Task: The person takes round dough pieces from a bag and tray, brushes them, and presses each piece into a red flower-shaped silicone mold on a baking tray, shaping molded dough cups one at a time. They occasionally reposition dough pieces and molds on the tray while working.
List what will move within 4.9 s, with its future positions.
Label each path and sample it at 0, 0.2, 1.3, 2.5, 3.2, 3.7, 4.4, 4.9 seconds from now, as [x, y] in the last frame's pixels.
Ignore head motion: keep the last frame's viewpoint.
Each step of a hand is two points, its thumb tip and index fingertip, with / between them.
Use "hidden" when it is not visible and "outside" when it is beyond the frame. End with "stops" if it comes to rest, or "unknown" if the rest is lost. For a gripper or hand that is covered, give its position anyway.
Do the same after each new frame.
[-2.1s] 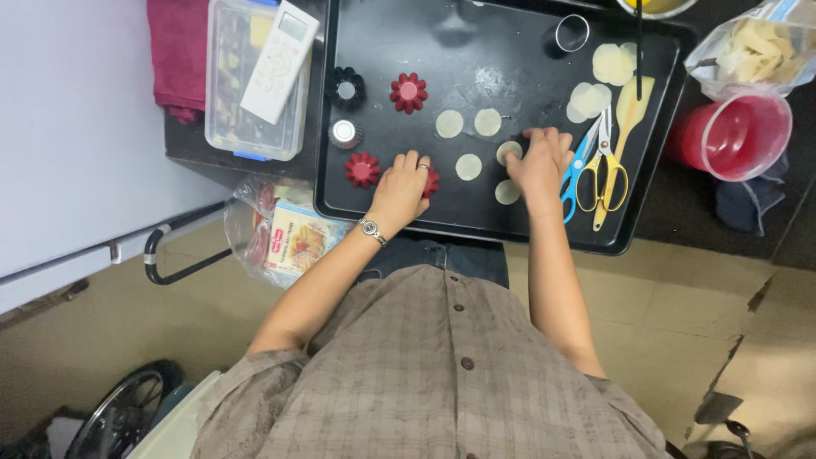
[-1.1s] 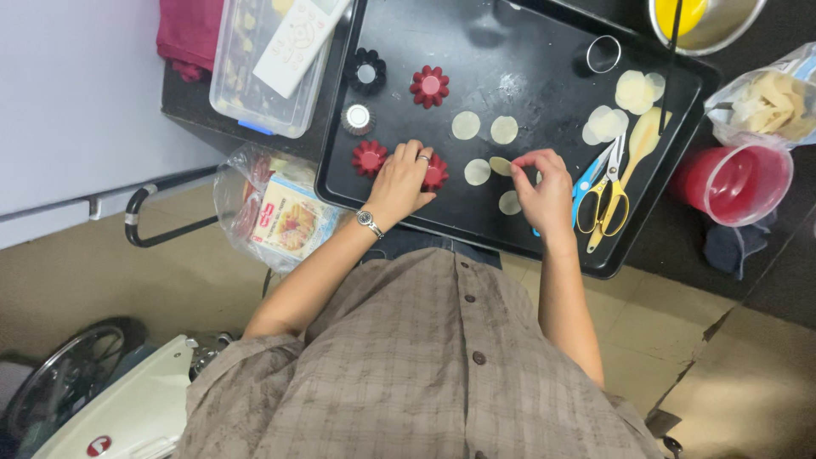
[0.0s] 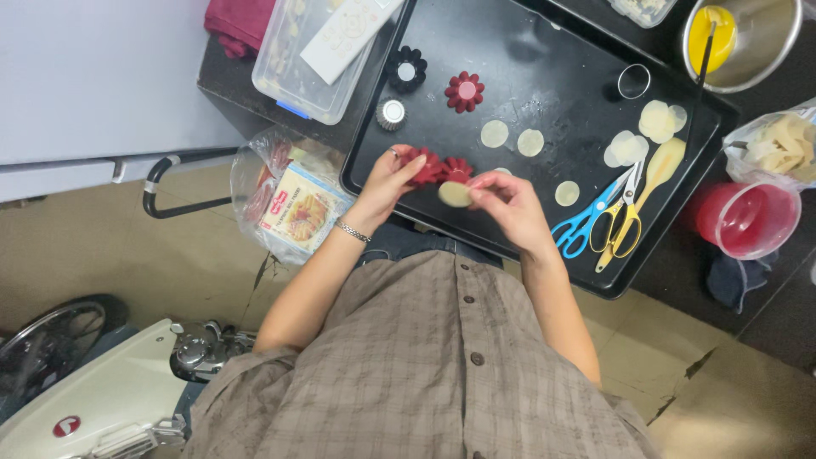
red fluted mold: [423, 166] [439, 174] [468, 177] [466, 175] [466, 177] [466, 176] [419, 161] [411, 154]
round dough piece: [455, 194] [452, 183] [474, 185] [471, 184] [472, 185] [473, 184] [422, 167] [414, 158]
left hand: [419, 159]/[418, 154] [436, 157]/[446, 157] [447, 163]/[460, 162] [445, 164]/[455, 162] [447, 163]/[458, 162] [446, 162]/[458, 161] [396, 156]/[404, 157] [386, 148]/[397, 149]
right hand: [474, 191]/[472, 188] [469, 184]/[469, 183] [496, 177]/[496, 178] [464, 183]/[474, 150] [482, 179]/[479, 149] [485, 186]/[480, 146] [460, 108]/[470, 71] [454, 107]/[465, 65]

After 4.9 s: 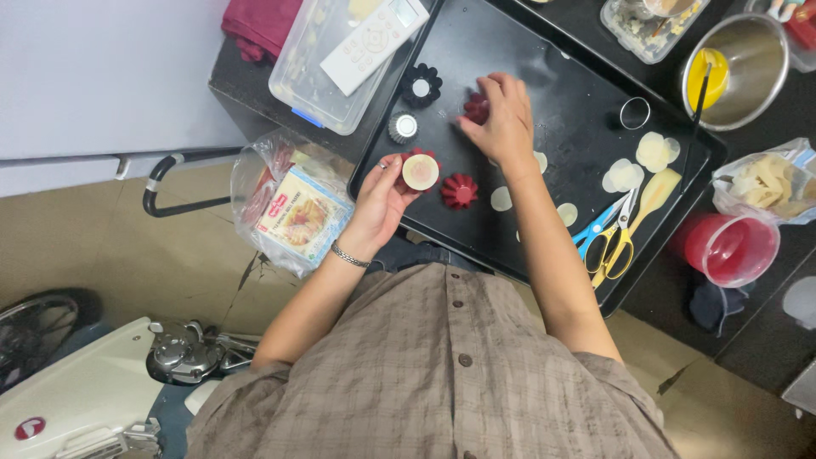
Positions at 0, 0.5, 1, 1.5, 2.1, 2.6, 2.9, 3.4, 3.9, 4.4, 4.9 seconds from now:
red fluted mold: [418, 167] [404, 170] [406, 168] [410, 167] [453, 174] [463, 180] [463, 183] [462, 184] [464, 183] [460, 184] [465, 248]
red fluted mold with black inside: [420, 85] [420, 85] [432, 85] [503, 86] [550, 179] [550, 191] [544, 193] [539, 206] [481, 208] [469, 198] [486, 252]
round dough piece: [421, 171] [405, 174] [408, 172] [413, 171] [455, 180] [463, 188] [467, 191] [465, 193] [462, 188] hidden hidden
left hand: [395, 160]/[405, 161] [379, 164]/[390, 163] [382, 162]/[394, 160] [386, 161]/[400, 159] [429, 163]/[438, 159] [436, 168]/[449, 166] [440, 176]/[451, 166] [438, 177]/[451, 169] [437, 174]/[454, 172] [445, 189]/[453, 173] [464, 277]/[465, 231]
right hand: [462, 124]/[476, 84] [428, 110]/[414, 67] [426, 94]/[428, 71] [526, 78]/[508, 63] [587, 167]/[539, 159] [582, 184]/[542, 171] [577, 194]/[542, 172] [530, 220]/[542, 182] [452, 222]/[495, 184] [451, 216]/[480, 180] [468, 273]/[492, 241]

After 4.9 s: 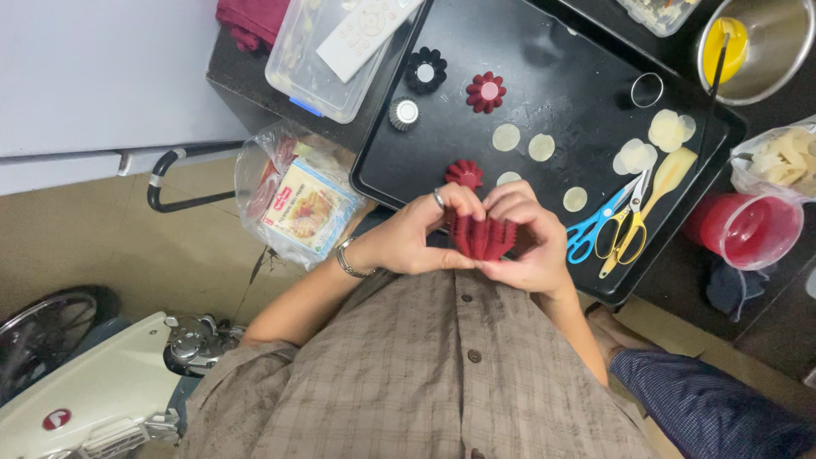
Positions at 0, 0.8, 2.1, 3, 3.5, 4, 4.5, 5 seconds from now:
red fluted mold: [469, 235] [430, 192] hidden hidden hidden hidden hidden hidden
red fluted mold: [486, 92] [486, 92] [485, 94] [545, 152] [551, 156] [553, 158] stops
red fluted mold with black inside: [488, 237] [445, 190] [417, 158] stops
round dough piece: [509, 181] [509, 181] [500, 186] [533, 172] [543, 177] [546, 180] [548, 186] [546, 188]
left hand: [468, 265]/[469, 218] [430, 214]/[430, 187] [472, 105]/[487, 73] [513, 145]/[526, 139] [517, 149]/[531, 142] [521, 155]/[532, 150] [524, 166]/[532, 157] [522, 165]/[530, 157]
right hand: [473, 260]/[497, 227] [441, 221]/[453, 182] [504, 186]/[512, 179] [564, 176]/[570, 177] [585, 183]/[591, 169] [562, 177]/[580, 153] [551, 182]/[571, 160] [537, 192]/[568, 163]

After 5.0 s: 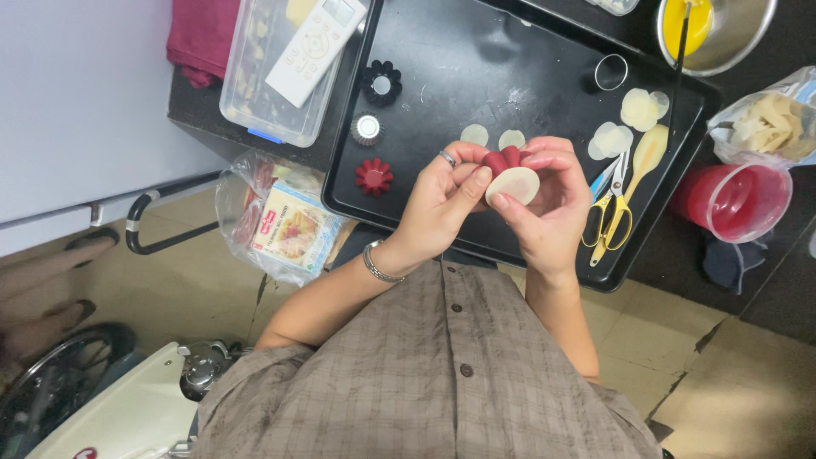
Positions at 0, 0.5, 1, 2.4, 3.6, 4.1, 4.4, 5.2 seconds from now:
red fluted mold: [507, 167] [506, 170] [505, 170] [503, 172] [372, 180] [370, 177] [388, 171] [433, 162]
red fluted mold with black inside: [381, 83] [381, 83] [381, 83] [381, 83] [380, 72] [431, 53] [489, 89] [526, 127]
round dough piece: [513, 189] [511, 194] [509, 194] [503, 195] [373, 183] [371, 181] [391, 173] [439, 163]
left hand: [482, 171]/[492, 160] [481, 175]/[491, 166] [478, 170]/[491, 163] [471, 170]/[486, 164] [338, 182]/[350, 173] [338, 179]/[349, 170] [357, 170]/[370, 162] [402, 153]/[420, 147]
right hand: [499, 196]/[527, 163] [507, 194]/[527, 164] [547, 196]/[530, 164] [557, 196]/[531, 159] [397, 97]/[392, 79] [457, 40]/[450, 43] [519, 57]/[490, 66] [561, 119]/[518, 112]

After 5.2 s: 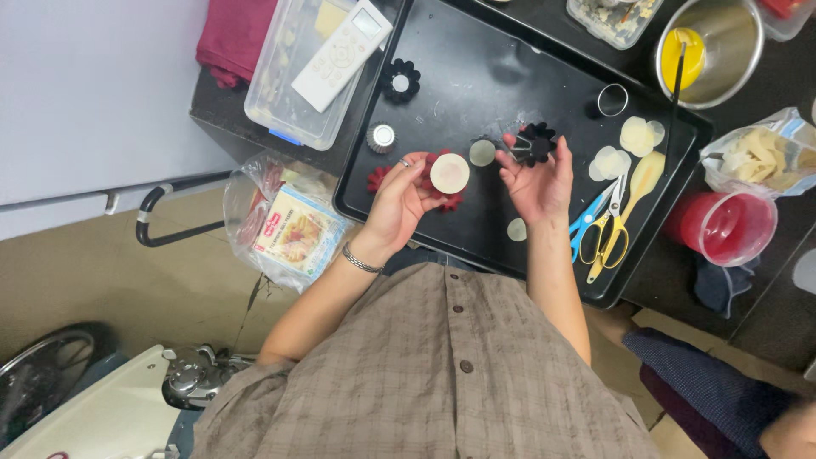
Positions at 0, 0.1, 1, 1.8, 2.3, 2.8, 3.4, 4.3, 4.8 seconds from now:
red fluted mold: [444, 172] [449, 172] [473, 178] [469, 194] [482, 247] hidden hidden hidden hidden
red fluted mold with black inside: [534, 144] [536, 147] [492, 202] [478, 201] [489, 253] [472, 223] [480, 204] [508, 200] [508, 198]
round dough piece: [449, 173] [454, 175] [473, 188] hidden hidden hidden hidden hidden hidden
round dough piece: [559, 204] [559, 204] [559, 204] [559, 204] [559, 204] [559, 204] [549, 210] [508, 213] [509, 212]
left hand: [415, 161]/[432, 158] [420, 161]/[437, 158] [446, 177]/[462, 168] [469, 215]/[471, 181] [475, 280]/[477, 253] [469, 245]/[467, 227] [470, 211]/[469, 202] [478, 189]/[485, 196] [478, 190]/[487, 194]
right hand: [565, 140]/[525, 132] [568, 144]/[527, 134] [474, 223]/[509, 174] [476, 227]/[490, 179] [482, 278]/[498, 256] [515, 230]/[527, 212] [548, 209]/[558, 204] [525, 211]/[529, 218] [521, 213]/[531, 199]

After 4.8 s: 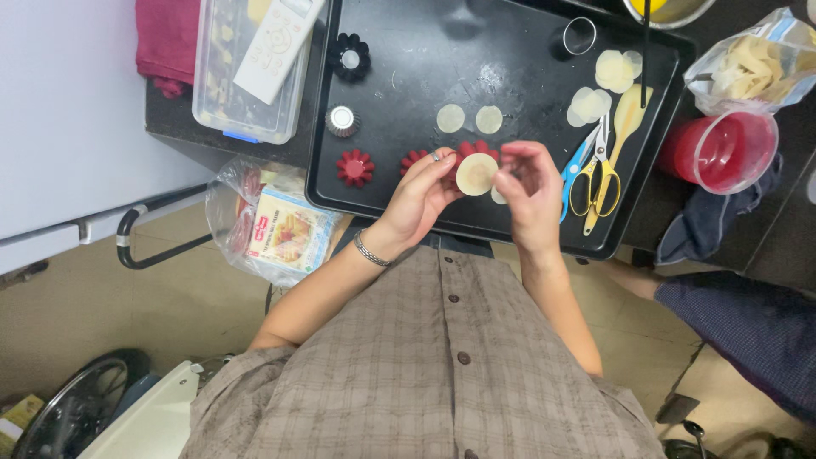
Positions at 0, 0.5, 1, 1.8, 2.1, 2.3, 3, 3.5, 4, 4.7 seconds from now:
right hand: [495, 174]/[503, 158] [476, 179]/[486, 143] [468, 175]/[484, 141] [475, 180]/[485, 147] [475, 175]/[486, 148] [466, 185]/[486, 149] [470, 184]/[485, 150] [475, 179]/[489, 161] [490, 170]/[494, 166] [467, 187]/[490, 163]

